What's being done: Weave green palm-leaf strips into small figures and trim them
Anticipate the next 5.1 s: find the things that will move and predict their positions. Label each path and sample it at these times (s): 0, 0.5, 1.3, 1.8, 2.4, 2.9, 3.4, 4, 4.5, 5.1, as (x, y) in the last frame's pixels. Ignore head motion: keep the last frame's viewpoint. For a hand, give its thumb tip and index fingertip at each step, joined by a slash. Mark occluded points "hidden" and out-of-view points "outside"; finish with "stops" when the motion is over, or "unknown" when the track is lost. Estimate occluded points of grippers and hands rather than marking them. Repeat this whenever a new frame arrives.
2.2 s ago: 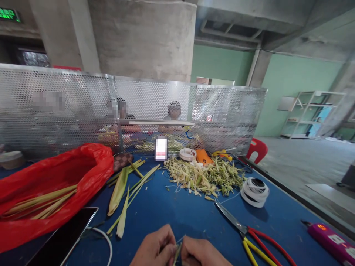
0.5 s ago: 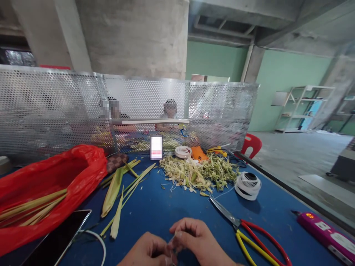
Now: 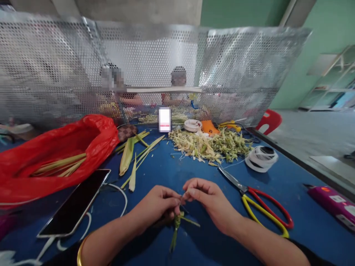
woven palm-leaf figure: (177, 220) (179, 216) (179, 210) (181, 219) (177, 214) (180, 216) (176, 206) (175, 213) (175, 207) (183, 188)
left hand: (181, 203)/(183, 208) (185, 201)/(185, 207) (182, 198)/(180, 199) (180, 205)/(181, 206) (179, 201)/(183, 201) (180, 200)/(182, 202) (174, 190)/(172, 196) (180, 190)/(178, 199) (179, 191)/(180, 200) (184, 190)/(185, 188)
right hand: (189, 189)/(189, 195) (187, 193)/(185, 190) (186, 207)/(186, 211) (190, 206)/(178, 195) (187, 205)/(179, 199) (185, 204)/(183, 207) (192, 205)/(192, 212) (184, 208)/(189, 217) (180, 205)/(181, 203) (192, 181)/(192, 189)

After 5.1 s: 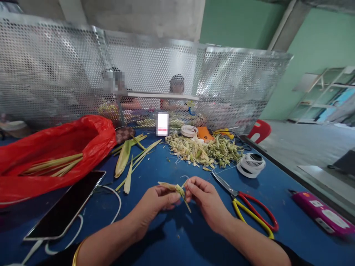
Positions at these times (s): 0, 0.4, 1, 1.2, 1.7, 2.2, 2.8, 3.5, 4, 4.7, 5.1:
woven palm-leaf figure: (179, 190) (176, 189) (163, 184) (169, 178) (176, 156) (175, 153) (183, 157) (184, 158) (185, 159) (184, 154) (196, 156)
red and yellow handled scissors: (239, 197) (239, 197) (239, 196) (239, 196) (226, 169) (205, 168) (204, 170) (202, 171) (202, 171) (212, 162) (217, 159)
left hand: (180, 192)/(180, 191) (182, 189)/(180, 196) (169, 182)/(166, 189) (176, 175)/(174, 180) (177, 149)/(177, 150) (175, 148)/(175, 149) (186, 154)/(186, 156) (184, 153)/(185, 154) (185, 153)/(186, 157) (189, 152)/(189, 149) (200, 159)/(198, 155)
right hand: (187, 183)/(187, 191) (192, 178)/(191, 185) (243, 209)/(239, 203) (258, 221)/(242, 200) (222, 184)/(219, 164) (200, 174)/(201, 169) (197, 174)/(197, 169) (195, 175)/(195, 173) (195, 176)/(196, 172) (204, 164)/(204, 158) (208, 161)/(209, 158)

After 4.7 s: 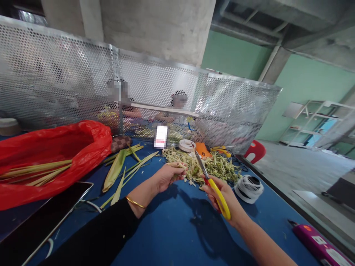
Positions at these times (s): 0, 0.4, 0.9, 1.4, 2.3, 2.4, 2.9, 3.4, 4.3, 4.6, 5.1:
woven palm-leaf figure: (182, 170) (194, 174) (202, 184) (203, 183) (182, 165) (182, 165) (183, 167) (182, 168) (192, 176) (199, 179) (203, 182)
red and yellow handled scissors: (210, 183) (216, 180) (217, 181) (218, 180) (211, 187) (210, 188) (209, 189) (208, 190) (216, 181) (217, 179) (218, 179)
left hand: (187, 169)/(187, 166) (198, 177)/(196, 173) (195, 185)/(203, 182) (197, 175)/(197, 177) (186, 162)/(181, 164) (186, 163)/(182, 164) (185, 163)/(182, 165) (185, 163)/(182, 165) (198, 171)/(192, 173) (207, 186)/(203, 181) (209, 190)/(205, 189)
right hand: (202, 184)/(202, 177) (206, 181)/(207, 177) (207, 183)/(210, 179) (208, 182)/(212, 174) (207, 194)/(204, 179) (207, 196)/(202, 183) (206, 196)/(201, 189) (206, 196)/(201, 187) (207, 185)/(207, 175) (208, 183)/(210, 174) (209, 182)/(211, 177)

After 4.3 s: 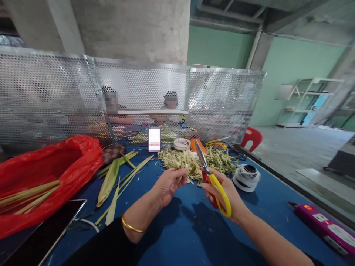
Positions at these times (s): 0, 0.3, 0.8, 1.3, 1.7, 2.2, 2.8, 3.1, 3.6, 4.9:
woven palm-leaf figure: (185, 176) (193, 178) (197, 180) (197, 182) (198, 178) (199, 183) (199, 181) (201, 180) (185, 175) (183, 171)
left hand: (190, 170)/(186, 173) (201, 184)/(198, 179) (203, 188)/(200, 187) (204, 191)/(201, 184) (197, 177)/(191, 167) (200, 190)/(195, 173) (195, 183)/(197, 179) (196, 182)/(199, 177) (182, 176)/(191, 173) (179, 172)/(184, 167)
right hand: (200, 183)/(201, 172) (201, 181)/(204, 171) (202, 180)/(205, 173) (204, 180)/(206, 172) (203, 184)/(204, 172) (203, 185)/(205, 172) (203, 183)/(206, 171) (204, 182)/(207, 170) (208, 182)/(207, 164) (213, 188)/(206, 172)

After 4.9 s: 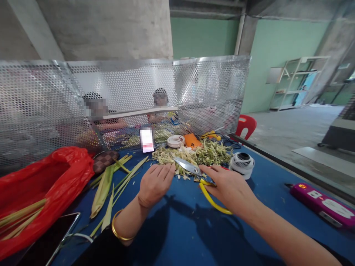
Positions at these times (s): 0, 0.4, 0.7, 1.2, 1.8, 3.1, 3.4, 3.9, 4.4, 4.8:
woven palm-leaf figure: (174, 170) (168, 164) (171, 167) (193, 179) (193, 181) (173, 169) stops
red and yellow handled scissors: (204, 177) (206, 171) (208, 166) (209, 169) (208, 171) (199, 179) (199, 178) (199, 178) (198, 178) (207, 170)
left hand: (170, 172)/(175, 166) (170, 163)/(169, 154) (174, 162)/(175, 157) (193, 181)/(193, 174) (198, 183)/(198, 183) (175, 164)/(172, 164) (174, 165)/(172, 163) (174, 164)/(171, 164) (173, 164)/(171, 164) (172, 163)/(174, 164)
right hand: (208, 182)/(199, 167) (201, 177)/(199, 164) (203, 173)/(203, 157) (197, 176)/(201, 161) (198, 179)/(199, 164) (197, 185)/(195, 167) (198, 185)/(195, 168) (200, 185)/(195, 169) (198, 184)/(195, 169) (207, 172)/(205, 163)

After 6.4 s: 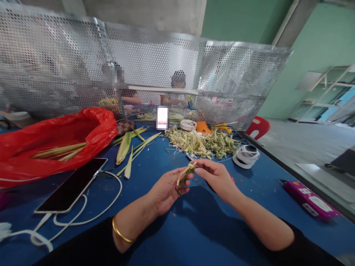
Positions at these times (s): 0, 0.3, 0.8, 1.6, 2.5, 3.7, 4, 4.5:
woven palm-leaf figure: (186, 174) (191, 178) (193, 177) (197, 179) (193, 174) (187, 174) (187, 174) (172, 163)
left hand: (188, 172)/(190, 170) (187, 167)/(194, 177) (198, 177)/(197, 179) (203, 186)/(205, 190) (195, 173)/(201, 183) (191, 171)/(189, 172) (191, 171)/(191, 174) (173, 159)/(174, 161)
right hand: (195, 169)/(191, 165) (195, 172)/(196, 179) (196, 170)/(197, 179) (196, 173)/(201, 183) (199, 171)/(195, 166) (192, 175)/(192, 178) (194, 176)/(196, 182) (219, 178)/(210, 164)

